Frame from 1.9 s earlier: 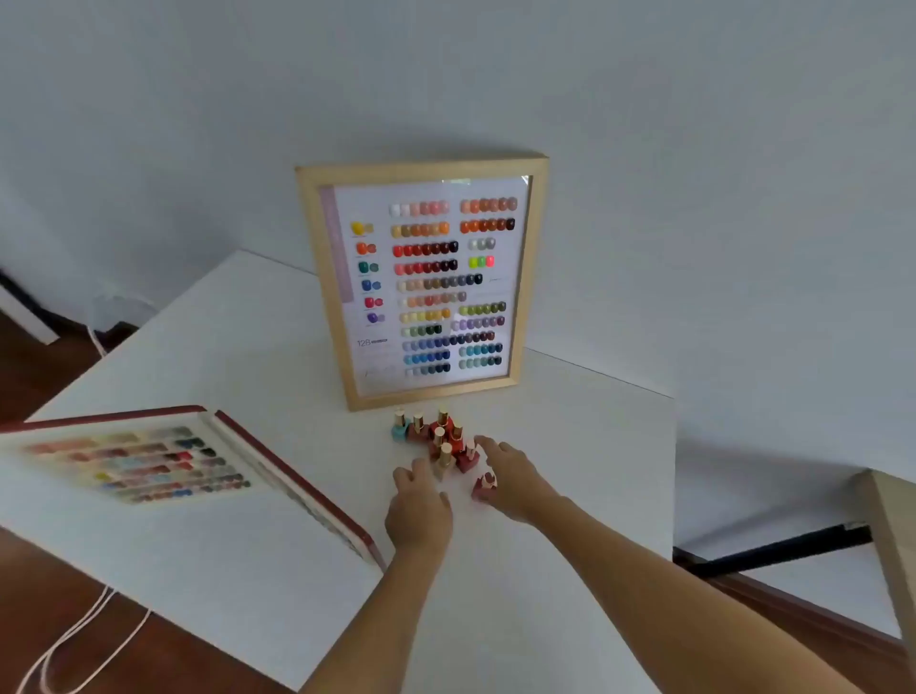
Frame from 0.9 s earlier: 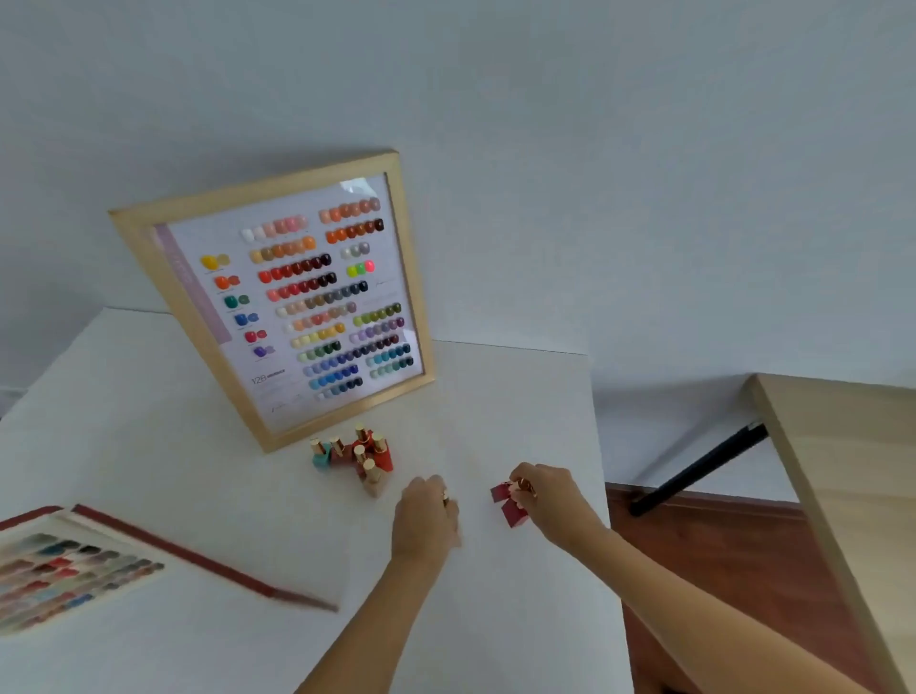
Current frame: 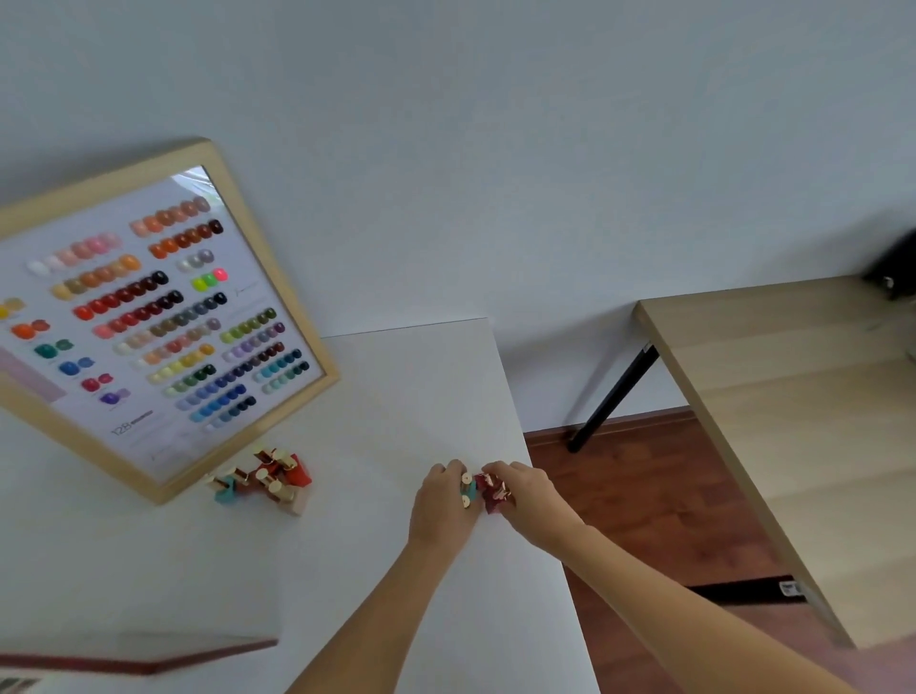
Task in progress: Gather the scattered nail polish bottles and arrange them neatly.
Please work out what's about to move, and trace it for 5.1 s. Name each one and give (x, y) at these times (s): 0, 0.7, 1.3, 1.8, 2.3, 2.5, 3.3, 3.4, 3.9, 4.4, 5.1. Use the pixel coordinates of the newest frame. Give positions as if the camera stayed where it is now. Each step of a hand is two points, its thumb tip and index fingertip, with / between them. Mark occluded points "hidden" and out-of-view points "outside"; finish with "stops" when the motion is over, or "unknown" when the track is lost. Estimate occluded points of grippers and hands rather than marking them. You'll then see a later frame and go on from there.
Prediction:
beige nail polish bottle: (291, 498) (291, 498) (286, 490) (275, 493) (289, 489) (318, 467) (441, 453) (442, 456) (435, 477) stops
pair of orange-red nail polish bottles: (289, 468) (289, 468) (289, 468) (282, 468) (312, 462) (364, 442) (465, 453) stops
coral pink nail polish bottle: (269, 481) (269, 481) (273, 477) hidden hidden hidden hidden hidden (439, 453) stops
left hand: (483, 487)/(466, 473) (381, 492)/(374, 465) (286, 480)/(258, 463) (262, 487)/(252, 476) (282, 484)/(277, 477) (314, 464)/(310, 458) (437, 451)/(438, 446) (439, 451)/(439, 443) (441, 449)/(416, 432) (240, 452)/(232, 441) (211, 489)/(200, 473)
right hand: (500, 503)/(483, 470) (478, 440)/(445, 413) (307, 445)/(289, 422) (262, 468)/(237, 443) (302, 440)/(297, 438) (360, 419)/(351, 417) (470, 433)/(455, 430) (473, 434)/(453, 432) (437, 421)/(434, 409) (314, 421)/(307, 408) (234, 475)/(231, 463)

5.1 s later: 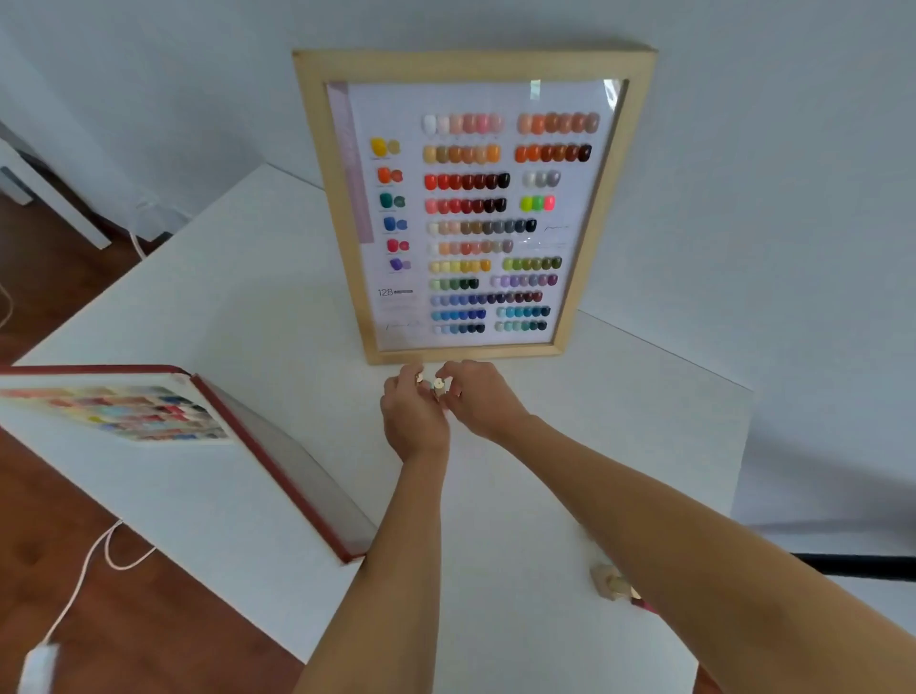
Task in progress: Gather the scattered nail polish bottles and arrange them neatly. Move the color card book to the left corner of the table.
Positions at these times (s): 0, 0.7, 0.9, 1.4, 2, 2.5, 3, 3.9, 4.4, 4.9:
red color card book: (200, 418) (200, 418) (200, 418) (200, 418) (200, 418) (200, 418) (241, 438) (136, 316) (120, 266) (120, 262)
teal nail polish bottle: (424, 385) (497, 407) (558, 443) (586, 491) (578, 491) stops
mauve nail polish bottle: (441, 388) (544, 426) (599, 456) (610, 475) stops
left hand: (417, 388)/(416, 367) (490, 398)/(496, 379) (557, 431)/(564, 413) (581, 484)/(600, 472) (581, 472)/(587, 435) (354, 407)/(365, 354) (37, 417)/(37, 353) outside outside outside
right hand: (442, 391)/(443, 378) (554, 425)/(563, 422) (609, 460)/(616, 447) (625, 477)/(629, 471) (642, 472)/(638, 449) (442, 484)/(440, 465) (282, 502)/(293, 488) (144, 300)/(153, 289) (120, 231)/(127, 228) (112, 223)/(126, 211)

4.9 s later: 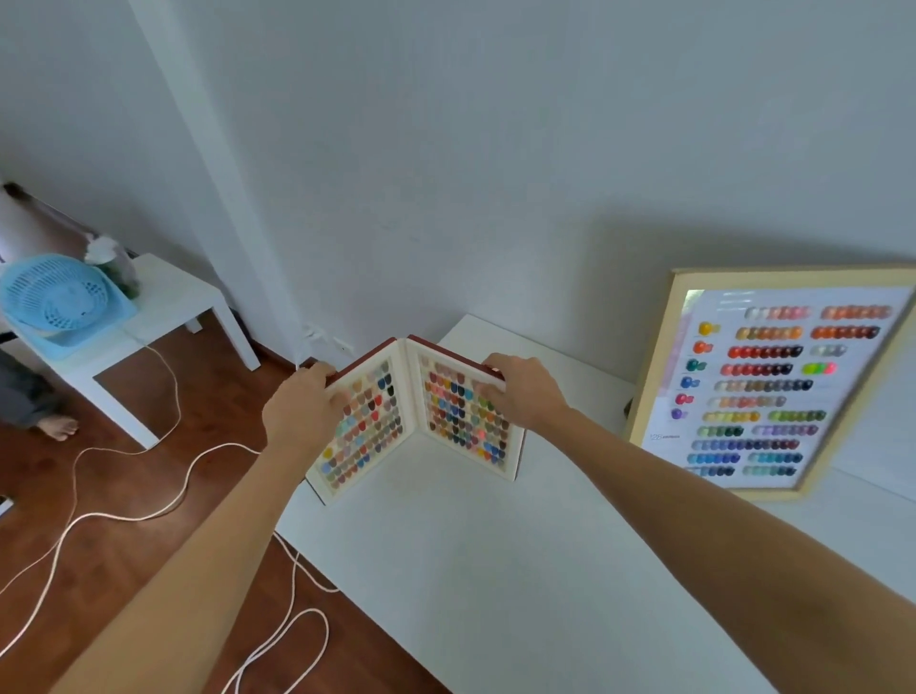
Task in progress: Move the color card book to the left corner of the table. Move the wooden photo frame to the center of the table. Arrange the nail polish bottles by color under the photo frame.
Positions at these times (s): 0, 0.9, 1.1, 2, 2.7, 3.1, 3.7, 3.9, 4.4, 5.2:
wooden framed color chart: (767, 384) (767, 384) (754, 391) (740, 372) (766, 358) (763, 361) (766, 358) (758, 350) stops
left hand: (342, 388)/(333, 373) (660, 403)/(629, 352) (661, 403)/(642, 370) (650, 357)/(643, 335) (679, 338)/(675, 310) (677, 342)/(668, 319) (678, 347)/(667, 310) (684, 351)/(670, 306) (801, 455)/(794, 404) outside
right hand: (478, 381)/(479, 370) (838, 420)/(837, 410) (853, 420)/(856, 415) (840, 439)/(857, 436) (860, 427)/(881, 421) (859, 429)/(881, 424) (885, 437)/outside outside outside outside

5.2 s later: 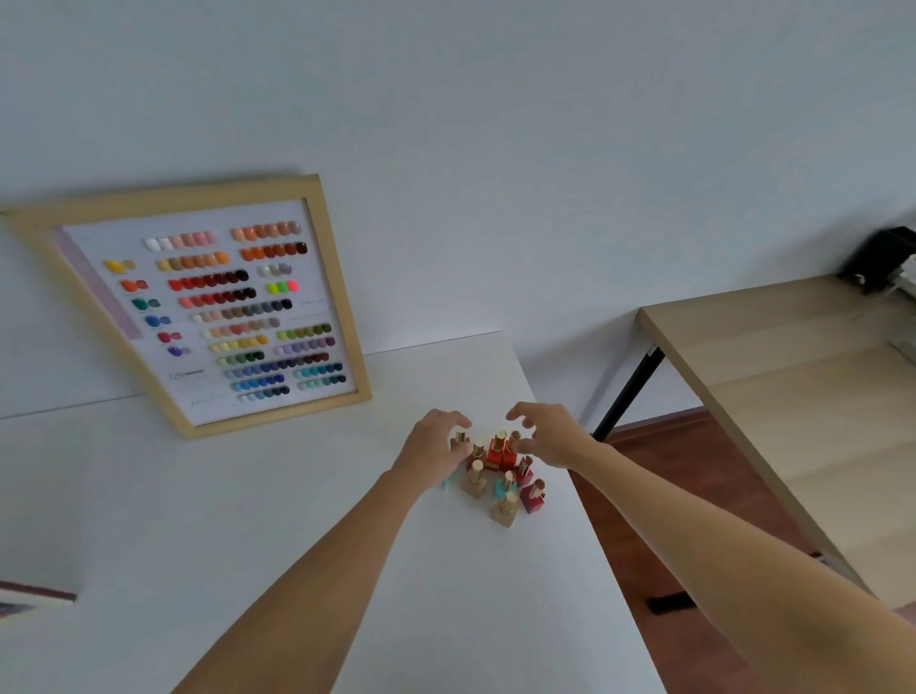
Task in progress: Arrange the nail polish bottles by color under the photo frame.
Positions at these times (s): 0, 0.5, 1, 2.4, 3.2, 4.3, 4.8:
pair of orange-red nail polish bottles: (501, 454) (504, 450) (503, 434) (493, 342) (497, 328) stops
mauve nail polish bottle: (461, 442) (474, 442) (460, 428) (461, 338) (478, 326) stops
coral pink nail polish bottle: (477, 456) (480, 456) (468, 439) (468, 350) (482, 339) stops
left hand: (468, 444)/(471, 425) (487, 442)/(482, 434) (468, 421)/(467, 415) (469, 360)/(446, 320) (481, 342)/(480, 343) (458, 401)/(456, 381) (450, 484)/(438, 454)
right hand: (512, 446)/(507, 418) (505, 441)/(497, 431) (503, 414)/(499, 408) (504, 357)/(503, 335) (507, 343)/(501, 346) (535, 416)/(524, 411) (529, 506)/(540, 483)

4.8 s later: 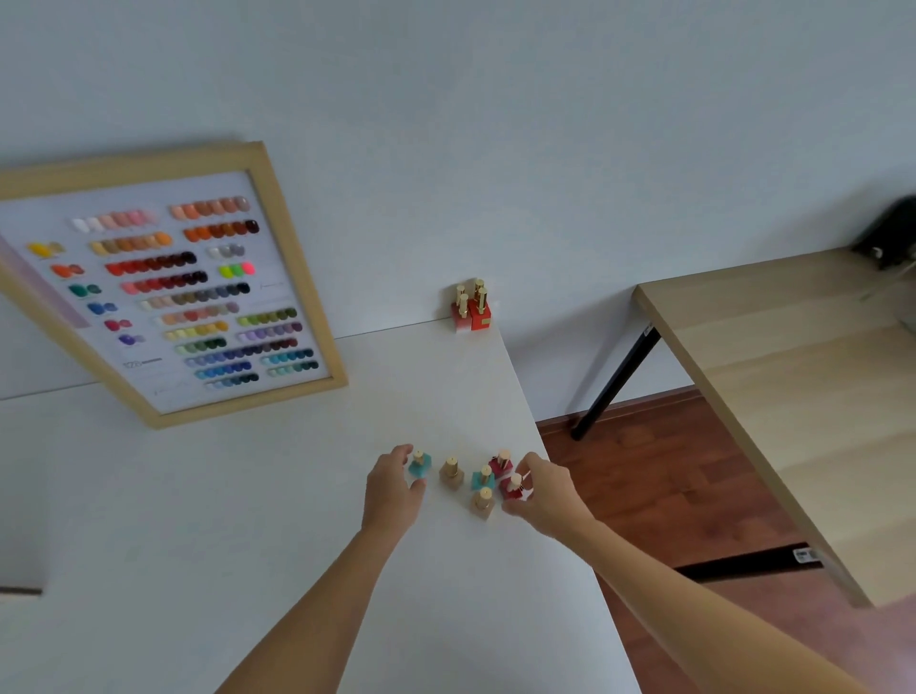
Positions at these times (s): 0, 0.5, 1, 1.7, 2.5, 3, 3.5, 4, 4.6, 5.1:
teal nail polish bottle: (418, 464) (423, 478) (431, 489) (436, 485) (417, 445) (417, 445) (417, 445) (419, 447) (422, 463) (422, 465)
teal nail polish bottle: (484, 478) (484, 478) (484, 478) (484, 478) (484, 478) (480, 481) (425, 480) stops
beige nail polish bottle: (451, 474) (451, 474) (451, 474) (455, 471) (432, 434) stops
dark red nail polish bottle: (514, 488) (521, 488) (513, 481) (505, 461) (495, 426) (506, 442) (496, 452) stops
dark red nail polish bottle: (499, 464) (499, 464) (499, 464) (494, 451) (485, 417) (498, 431) (489, 439) stops
left hand: (421, 478)/(410, 446) (422, 482)/(428, 468) (429, 499)/(434, 475) (445, 497)/(453, 459) (424, 452)/(401, 413) (473, 470)/(486, 464) (412, 476)/(426, 453) (410, 447)/(422, 435) (401, 489)/(424, 443) (431, 492)/(424, 459)
right hand: (503, 502)/(516, 478) (517, 482)/(528, 482) (514, 493)/(516, 464) (496, 473)/(495, 442) (486, 436)/(488, 414) (499, 454)/(503, 427) (503, 466)/(490, 432) (496, 428)/(475, 424) (492, 425)/(493, 423) (481, 415)/(487, 413)

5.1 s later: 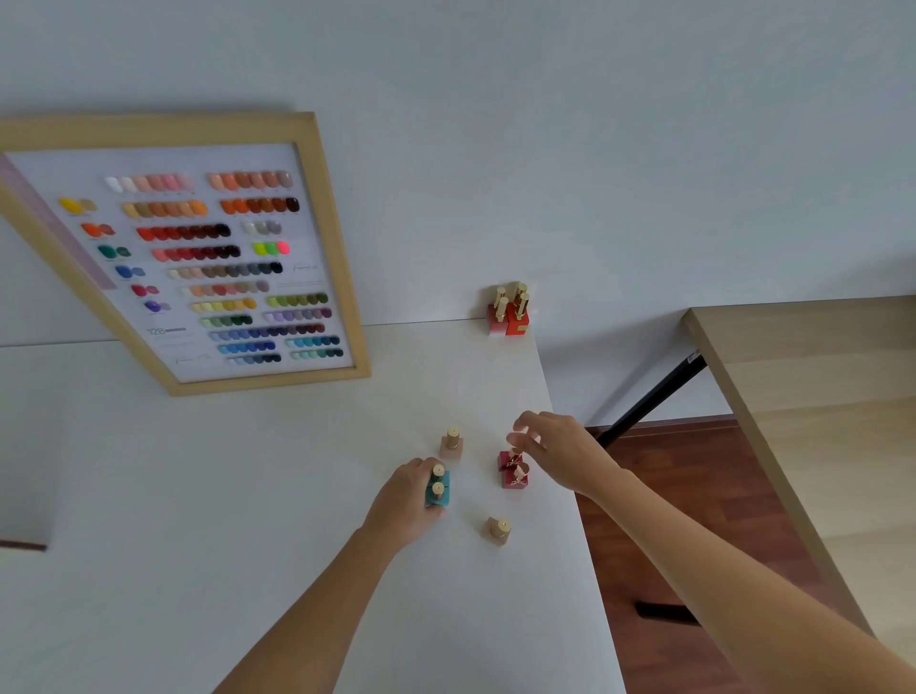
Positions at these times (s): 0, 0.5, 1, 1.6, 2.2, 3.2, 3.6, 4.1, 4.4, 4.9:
teal nail polish bottle: (438, 477) (425, 474) (420, 376) (445, 326) (448, 321) (462, 308) stops
teal nail polish bottle: (438, 495) (425, 493) (423, 392) (447, 339) (450, 335) (463, 324) stops
beige nail polish bottle: (498, 529) (498, 529) (498, 529) (498, 529) (498, 529) (498, 529) (498, 529) (498, 529) (499, 528) (491, 437)
beige nail polish bottle: (452, 444) (452, 444) (452, 444) (452, 444) (452, 444) (452, 444) (452, 444) (452, 444) (452, 442) (435, 375)
dark red nail polish bottle: (514, 477) (514, 475) (491, 403) (473, 336) (472, 330) (482, 324) stops
dark red nail polish bottle: (510, 459) (507, 463) (486, 392) (470, 323) (470, 315) (481, 307) stops
left hand: (444, 505)/(441, 469) (434, 500)/(428, 471) (436, 401)/(423, 373) (453, 352)/(447, 331) (475, 352)/(433, 316) (473, 334)/(455, 317) (472, 341)/(453, 322) (433, 460)/(467, 430) (454, 441)/(459, 430) (433, 365)/(432, 355)
right hand: (509, 434)/(514, 432) (517, 481)/(506, 455) (490, 410)/(486, 387) (474, 337)/(472, 317) (489, 341)/(489, 321) (506, 330)/(516, 318) (511, 340)/(535, 313) (535, 496)/(508, 480) (493, 543)/(486, 521) (503, 425)/(499, 416)

